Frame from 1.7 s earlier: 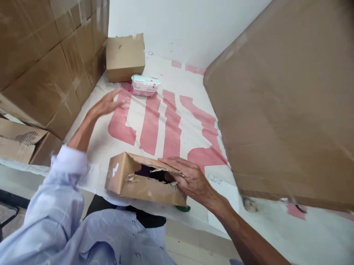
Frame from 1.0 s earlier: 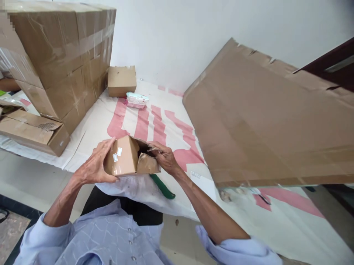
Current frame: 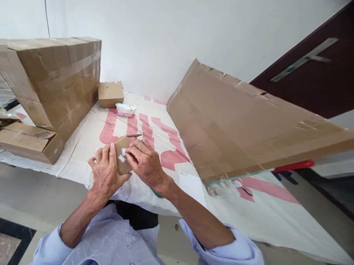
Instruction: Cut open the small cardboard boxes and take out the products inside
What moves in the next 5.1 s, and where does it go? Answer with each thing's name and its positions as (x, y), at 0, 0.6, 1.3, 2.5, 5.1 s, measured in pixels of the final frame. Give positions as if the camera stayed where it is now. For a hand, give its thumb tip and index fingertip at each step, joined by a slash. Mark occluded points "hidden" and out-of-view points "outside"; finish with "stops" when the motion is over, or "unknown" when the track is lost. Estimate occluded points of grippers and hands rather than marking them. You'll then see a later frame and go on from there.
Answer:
small cardboard box with torn flaps: (124, 154) (124, 155) (131, 157) (132, 158) (137, 156)
small white sticker: (124, 152) (125, 154) (135, 159) (135, 160) (194, 172)
left hand: (125, 170)/(114, 144) (127, 171)/(117, 146) (132, 175)/(125, 148) (131, 176)/(125, 148) (130, 171)/(125, 140)
right hand: (128, 150)/(123, 155) (129, 151)/(124, 156) (137, 155)/(132, 161) (137, 154)/(133, 157) (194, 173)/(197, 173)

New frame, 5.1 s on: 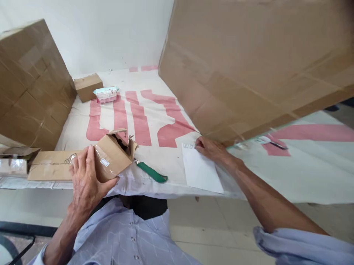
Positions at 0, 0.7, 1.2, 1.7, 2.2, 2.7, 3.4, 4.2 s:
small cardboard box with torn flaps: (113, 156) (137, 158) (118, 164) (124, 166) (134, 164) (130, 168) (132, 177) (123, 182)
purple product pack: hidden hidden (119, 155) (127, 157) (129, 158) (131, 159) (131, 174) (122, 177)
left hand: (111, 174)/(92, 144) (113, 180)/(103, 146) (103, 173)/(100, 162) (101, 175)/(97, 161) (85, 164)/(99, 151) (105, 173)/(96, 154) (109, 174)/(114, 162) (101, 177)/(97, 164)
right hand: (197, 147)/(199, 147) (164, 147)/(162, 151) (150, 183)/(154, 164) (145, 188)/(158, 165) (150, 194)/(168, 174) (166, 184)/(159, 168) (137, 193)/(136, 185) (130, 186)/(126, 176)

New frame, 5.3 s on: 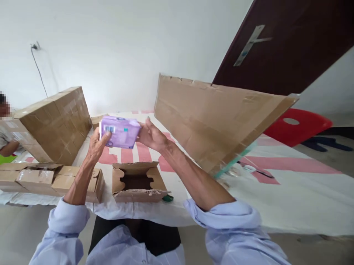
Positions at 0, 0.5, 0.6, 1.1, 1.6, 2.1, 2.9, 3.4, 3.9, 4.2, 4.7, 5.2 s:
small cardboard box with torn flaps: (138, 183) (138, 183) (138, 183) (138, 183) (138, 183) (138, 183) (139, 155) (134, 148) (128, 144) (113, 131) (109, 129) (108, 131)
purple product pack: (119, 132) (120, 134) (121, 138) (122, 140) (123, 119) (120, 117) (111, 135) (116, 131) (108, 127) hidden hidden hidden
right hand: (138, 121)/(128, 131) (126, 127)/(124, 134) (127, 131)/(124, 137) (129, 133)/(126, 140) (130, 119)/(127, 115) (129, 131)/(131, 105) (148, 144)/(152, 153) (142, 140)/(145, 148) (136, 136)/(138, 143) (120, 127)/(121, 130) (126, 140)/(125, 137) (136, 166)/(132, 160)

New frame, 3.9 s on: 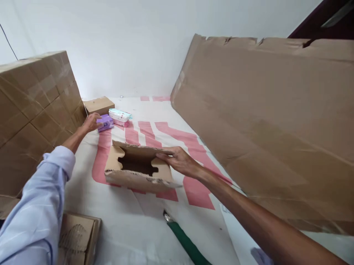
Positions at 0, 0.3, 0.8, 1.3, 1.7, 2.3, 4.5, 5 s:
small cardboard box with torn flaps: (139, 169) (112, 135) (105, 131) (104, 129) (104, 130) (102, 125) (96, 117) (96, 117)
left hand: (106, 121)/(103, 120) (100, 148)/(109, 135) (112, 138)/(116, 135) (113, 148)/(110, 145) (114, 149)/(110, 146) (108, 142)/(104, 148) unknown
right hand: (153, 153)/(154, 161) (123, 128)/(124, 131) (131, 149)/(130, 141) (144, 188)/(138, 175) (141, 186)/(137, 175) (112, 144)/(114, 132) (128, 161)/(126, 152) unknown

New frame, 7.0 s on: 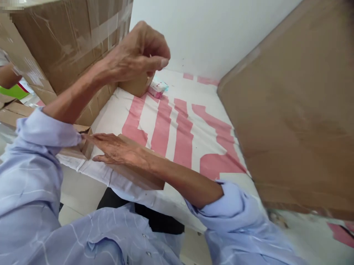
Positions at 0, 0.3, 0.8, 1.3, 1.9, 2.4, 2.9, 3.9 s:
small taped cardboard box: (136, 166) (133, 163) (139, 163) (146, 168) (150, 169) (151, 170) (141, 163) (155, 170)
green utility knife: (188, 195) (188, 195) (188, 195) (184, 176) (177, 171) (162, 169) (216, 164) (191, 188)
left hand: (160, 70)/(161, 74) (119, 124)/(121, 112) (113, 167)/(117, 136) (127, 176)/(123, 146) (131, 180)/(123, 153) (132, 181)/(125, 153) (125, 176)/(117, 150) (139, 199)/(131, 146)
right hand: (96, 160)/(85, 137) (140, 179)/(139, 147) (165, 182)/(166, 155) (187, 185)/(184, 180) (192, 178)/(179, 171) (170, 170)/(179, 179) (212, 165)/(216, 169) (163, 182)/(163, 165)

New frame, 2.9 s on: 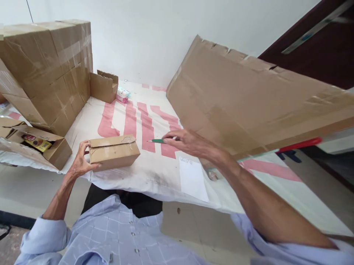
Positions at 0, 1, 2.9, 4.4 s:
small taped cardboard box: (113, 152) (123, 154) (101, 146) (109, 147)
green utility knife: (159, 141) (155, 167) stops
left hand: (102, 166)/(94, 146) (115, 180)/(102, 138) (88, 149)/(87, 153) (87, 160)/(86, 152)
right hand: (157, 142)/(161, 145) (132, 164)/(131, 151) (137, 162)/(134, 161) (136, 156)/(134, 159)

